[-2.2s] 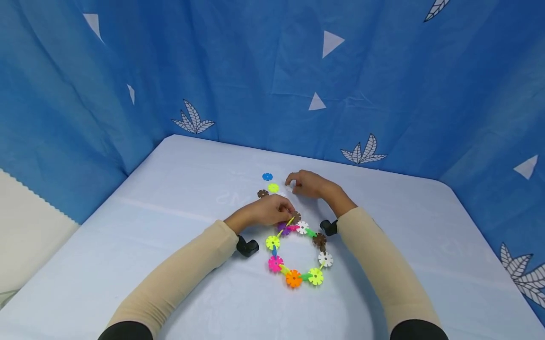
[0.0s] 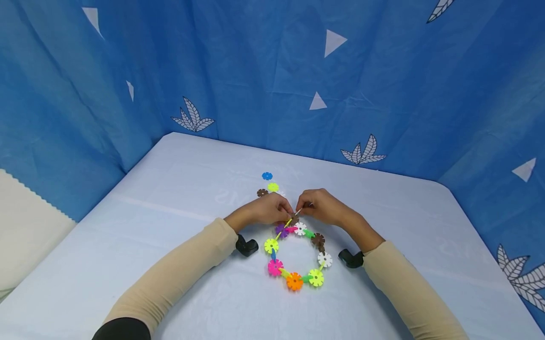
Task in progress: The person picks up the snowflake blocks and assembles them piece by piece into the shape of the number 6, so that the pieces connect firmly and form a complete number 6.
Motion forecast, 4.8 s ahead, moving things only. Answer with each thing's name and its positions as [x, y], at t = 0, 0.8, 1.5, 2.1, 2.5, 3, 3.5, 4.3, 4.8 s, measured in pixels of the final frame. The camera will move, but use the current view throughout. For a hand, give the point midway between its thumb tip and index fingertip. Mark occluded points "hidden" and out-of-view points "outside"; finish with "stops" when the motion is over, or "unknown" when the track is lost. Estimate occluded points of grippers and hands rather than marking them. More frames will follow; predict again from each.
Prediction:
white snowflake block: [281, 193] [281, 193] [281, 193] [290, 200] [300, 202] [301, 205] [296, 207] stops
right hand: [298, 215] [296, 217] [296, 203] [291, 200] [298, 205] [301, 204] [298, 206] [292, 207] [278, 198]

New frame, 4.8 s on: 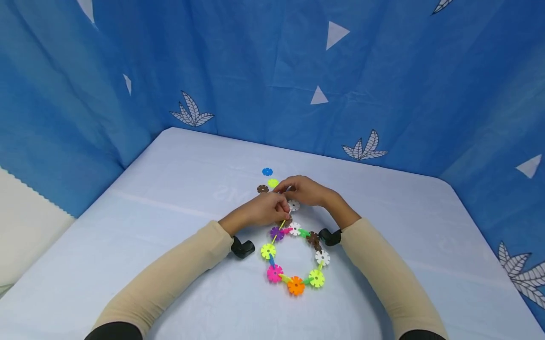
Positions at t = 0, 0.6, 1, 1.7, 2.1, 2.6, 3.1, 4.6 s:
blue snowflake block: hidden [285, 196] [301, 197] [307, 199] [300, 202] [296, 204] stops
left hand: [288, 218] [285, 216] [285, 215] [283, 212] [284, 205] stops
right hand: [279, 194] [285, 197] [303, 196] [310, 200] [304, 203] [298, 204] [298, 205] [316, 205]

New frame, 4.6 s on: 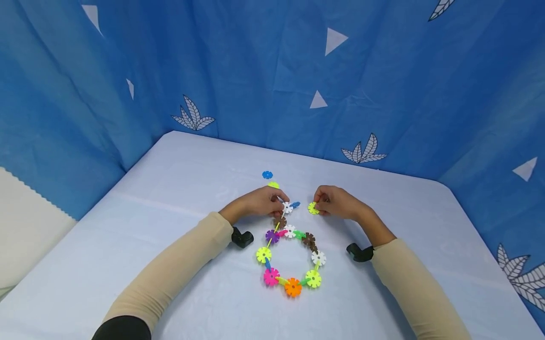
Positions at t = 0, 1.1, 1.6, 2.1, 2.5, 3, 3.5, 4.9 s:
neon yellow snowflake block: [313, 208] [303, 205] [302, 205] [301, 206] stops
neon yellow snowflake block: [273, 185] [273, 185] [273, 185] [273, 185] [273, 185] [272, 186] [297, 189] [309, 206]
right hand: [316, 207] [305, 203] [303, 204] [301, 204] [296, 198] [278, 191] [299, 195] [311, 208]

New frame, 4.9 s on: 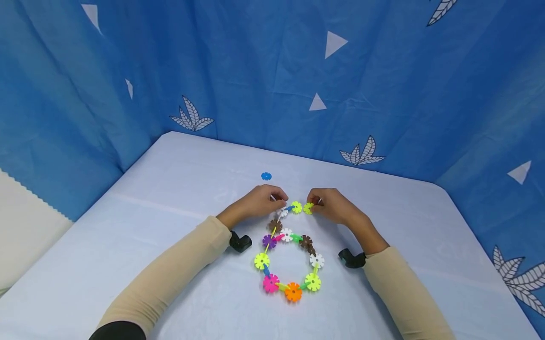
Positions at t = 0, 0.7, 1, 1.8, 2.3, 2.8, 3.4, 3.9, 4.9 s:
brown snowflake block: [261, 191] [261, 191] [261, 191] [261, 191] [261, 191] [273, 197] [313, 203] [321, 210] [310, 210]
left hand: [286, 204] [286, 208] [286, 209] [284, 208] [266, 214] [267, 219] [274, 209] [285, 205] [287, 204]
right hand: [310, 209] [305, 209] [304, 209] [301, 209] [281, 195] [270, 197] [313, 203] [322, 215] [311, 209]

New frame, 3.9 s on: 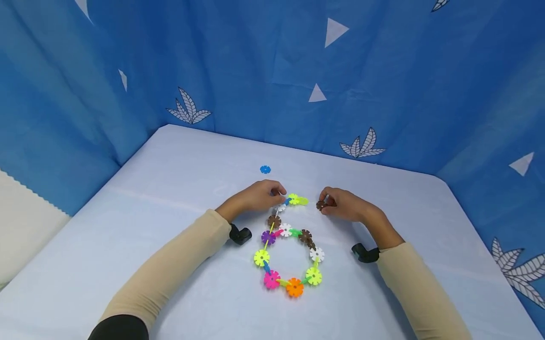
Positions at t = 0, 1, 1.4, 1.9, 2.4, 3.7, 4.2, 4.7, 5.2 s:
brown snowflake block: [321, 204] [310, 204] [308, 204] [306, 204] [305, 204] hidden [304, 204] stops
blue snowflake block: [265, 169] [265, 169] [265, 169] [265, 169] [265, 169] [264, 171] [291, 181] [319, 202] [314, 204]
right hand: [322, 209] [311, 203] [309, 202] [307, 202] [305, 202] [265, 172] [292, 185] [320, 206] [316, 207]

